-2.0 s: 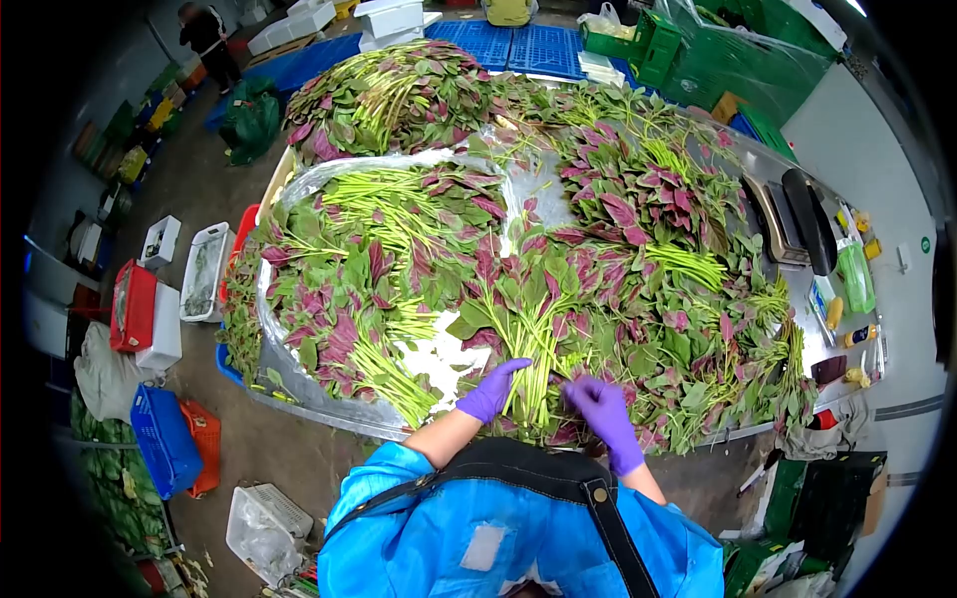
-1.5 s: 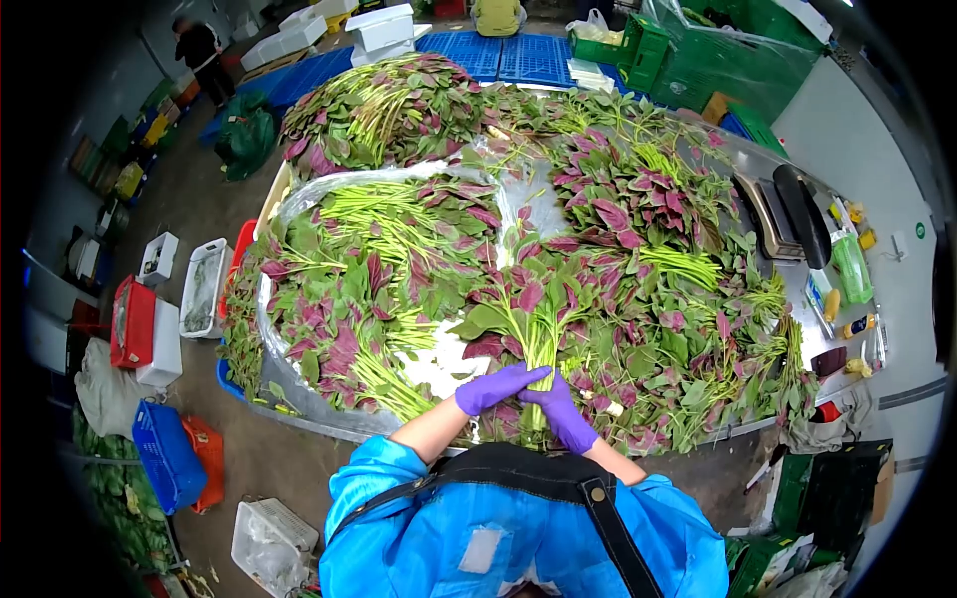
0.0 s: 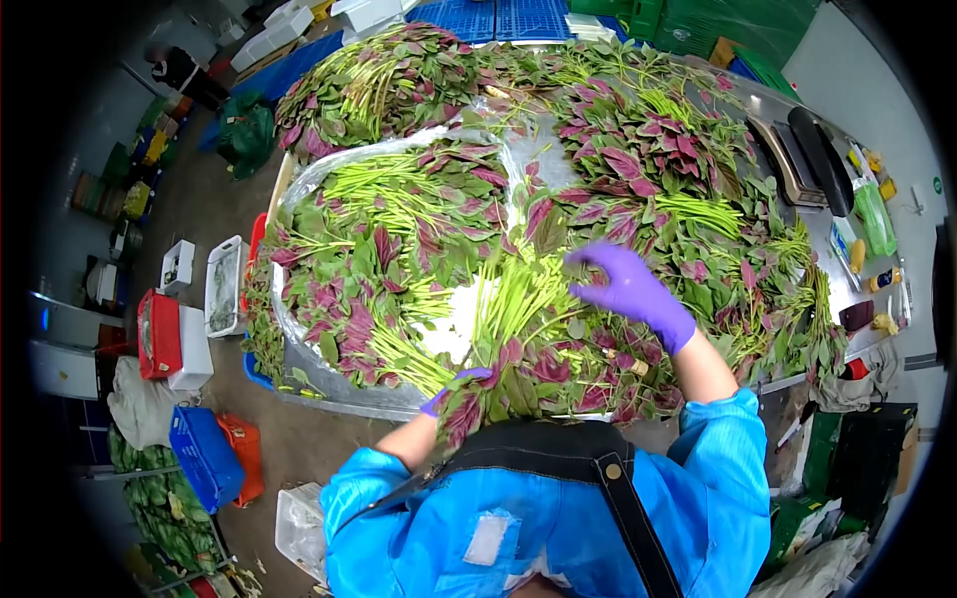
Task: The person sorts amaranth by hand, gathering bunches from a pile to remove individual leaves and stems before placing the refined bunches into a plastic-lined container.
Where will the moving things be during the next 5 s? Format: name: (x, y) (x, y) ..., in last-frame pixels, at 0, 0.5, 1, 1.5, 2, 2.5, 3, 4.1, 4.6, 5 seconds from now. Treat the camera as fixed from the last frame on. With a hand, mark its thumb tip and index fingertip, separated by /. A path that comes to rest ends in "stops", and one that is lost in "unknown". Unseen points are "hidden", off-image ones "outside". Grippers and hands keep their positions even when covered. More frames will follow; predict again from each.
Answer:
bunch of red-green amaranth: (505, 336) (487, 343) (478, 351) (492, 350) (486, 355) (490, 355) (495, 358) (465, 338) (467, 333) (467, 342)
left hand: (488, 388)/(508, 367) (478, 387)/(498, 375) (466, 384)/(487, 376) (464, 384)/(483, 381) (479, 388)/(490, 365) (481, 389)/(492, 367) (488, 399)/(496, 370) (468, 407)/(482, 377) (440, 399)/(453, 365) (435, 409)/(460, 351)
right hand: (573, 304)/(568, 261) (523, 317)/(532, 306) (490, 350)/(499, 317) (550, 286)/(553, 284) (503, 313)/(513, 268) (496, 337)/(483, 297) (500, 338)/(495, 282) (514, 312)/(512, 295) (500, 347)/(494, 330) (560, 299)/(576, 267)

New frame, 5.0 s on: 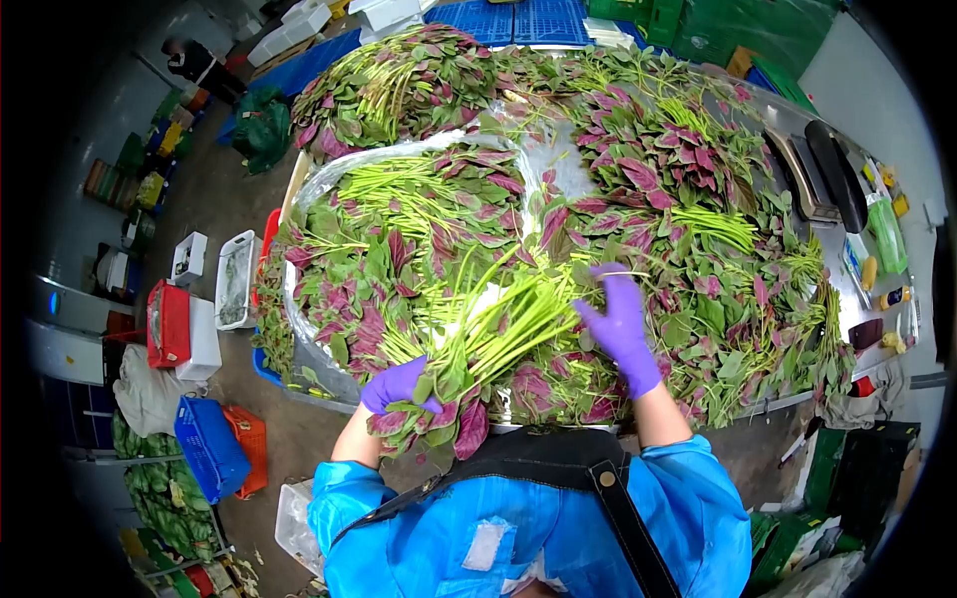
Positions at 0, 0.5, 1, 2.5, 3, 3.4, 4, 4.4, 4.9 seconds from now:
bunch of red-green amaranth: (478, 351) (486, 371) (487, 400) (461, 380) (464, 381) (503, 313) (508, 309) (516, 302) (492, 269)
left hand: (444, 417)/(471, 360) (452, 433)/(477, 380) (448, 445)/(480, 408) (429, 401)/(466, 351) (441, 369)/(482, 344) (433, 332)/(417, 274) (500, 364)/(521, 365) (469, 359)/(472, 355) (378, 306)/(383, 305)
right hand: (573, 311)/(590, 280) (587, 296)/(593, 271) (580, 316)/(567, 289) (542, 344)/(534, 338) (525, 367)/(502, 388) (533, 409)/(519, 373) (532, 383)/(521, 373) (596, 377)/(586, 367) (646, 331)/(636, 322)

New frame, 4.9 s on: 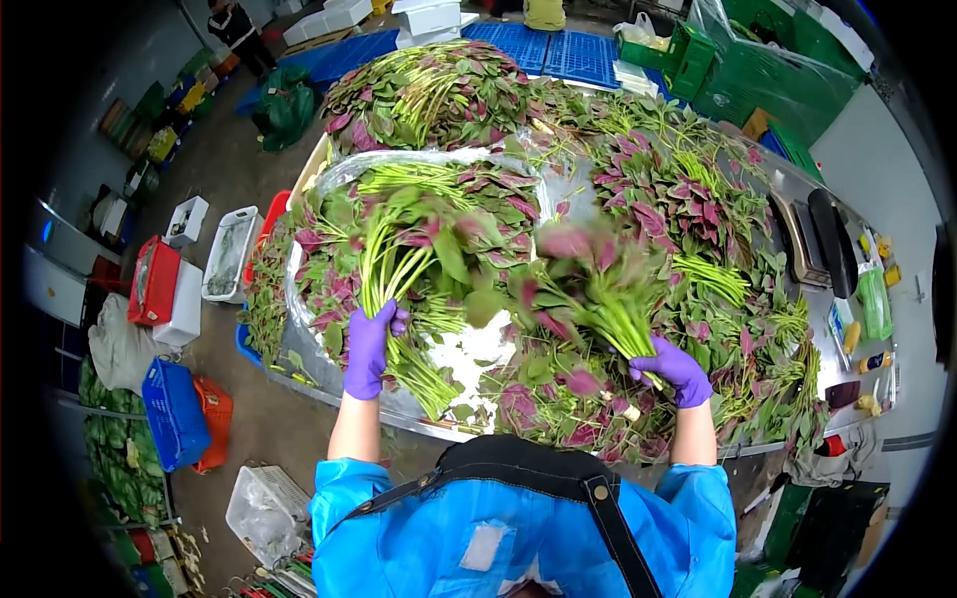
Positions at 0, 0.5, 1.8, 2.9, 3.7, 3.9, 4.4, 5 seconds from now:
bunch of red-green amaranth: (508, 284) (510, 309) (527, 324) (516, 325) (528, 325) (528, 330) (538, 339) (538, 338)
left hand: (390, 301)/(394, 301) (495, 367)/(501, 362) (515, 389)/(524, 389) (541, 411)/(549, 393) stops
right hand: (641, 361)/(632, 353) (530, 388)/(521, 368) (516, 409)/(505, 397) (550, 351)/(544, 342) (550, 357)/(556, 332) (556, 349)/(561, 338) (605, 344)/(600, 341) (566, 431)/(555, 425)

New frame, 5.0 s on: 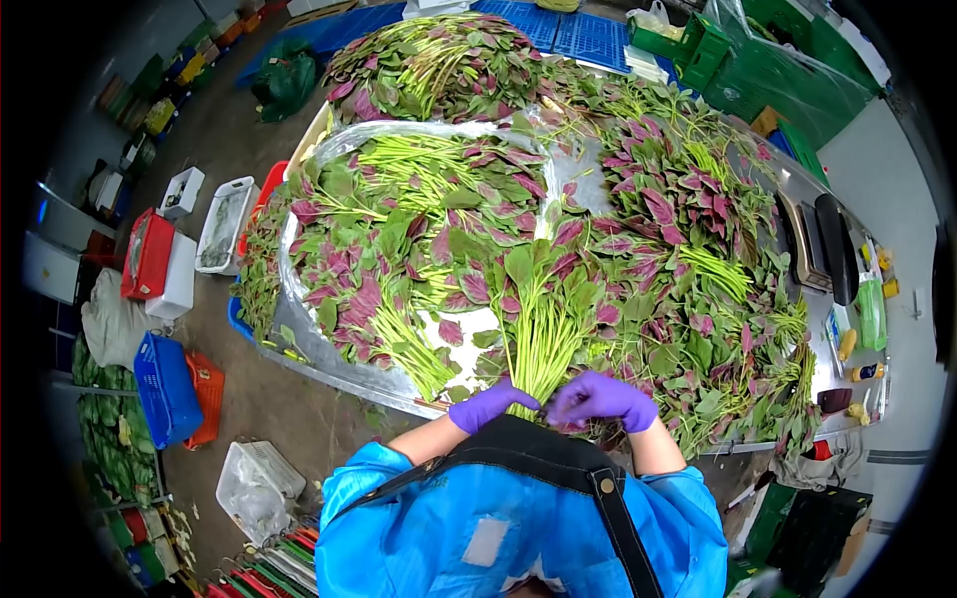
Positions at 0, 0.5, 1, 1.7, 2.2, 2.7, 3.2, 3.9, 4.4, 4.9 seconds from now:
bunch of red-green amaranth: (541, 321) (551, 305) (556, 311) (536, 303) (583, 288) (660, 275) (723, 194) (706, 65) (684, 133) (627, 168)
left hand: (540, 403)/(552, 376) (554, 406)/(551, 392) (561, 393)/(558, 389) (511, 365)/(546, 350) (537, 358)/(549, 334) (611, 362)/(605, 336) (637, 352)/(632, 318) (589, 325)/(590, 315) (581, 324)/(582, 318) (417, 379)/(392, 368)
right hand: (567, 420)/(556, 413) (536, 342)/(537, 330) (555, 347)/(556, 340) (551, 390)/(552, 376) (592, 384)/(596, 376) (568, 344)/(629, 284) (641, 265)/(654, 214) (728, 131)/(724, 88) (727, 177)/(717, 153) (479, 333)/(457, 302)

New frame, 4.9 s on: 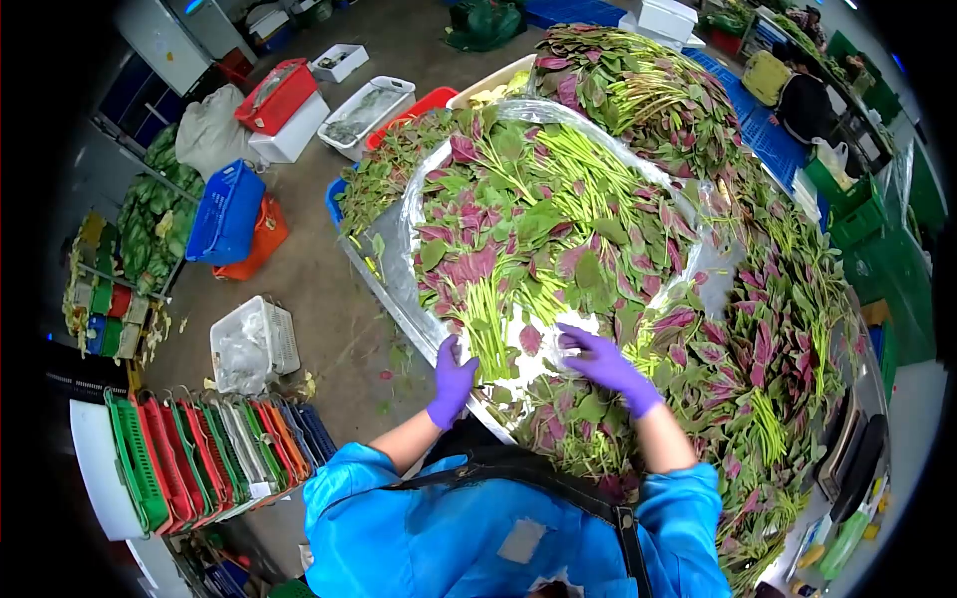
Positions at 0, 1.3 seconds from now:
bunch of red-green amaranth: (476, 287) (501, 378)
left hand: (477, 361)/(460, 338) (525, 381)/(558, 350)
right hand: (567, 363)/(564, 324) (583, 451)/(577, 402)

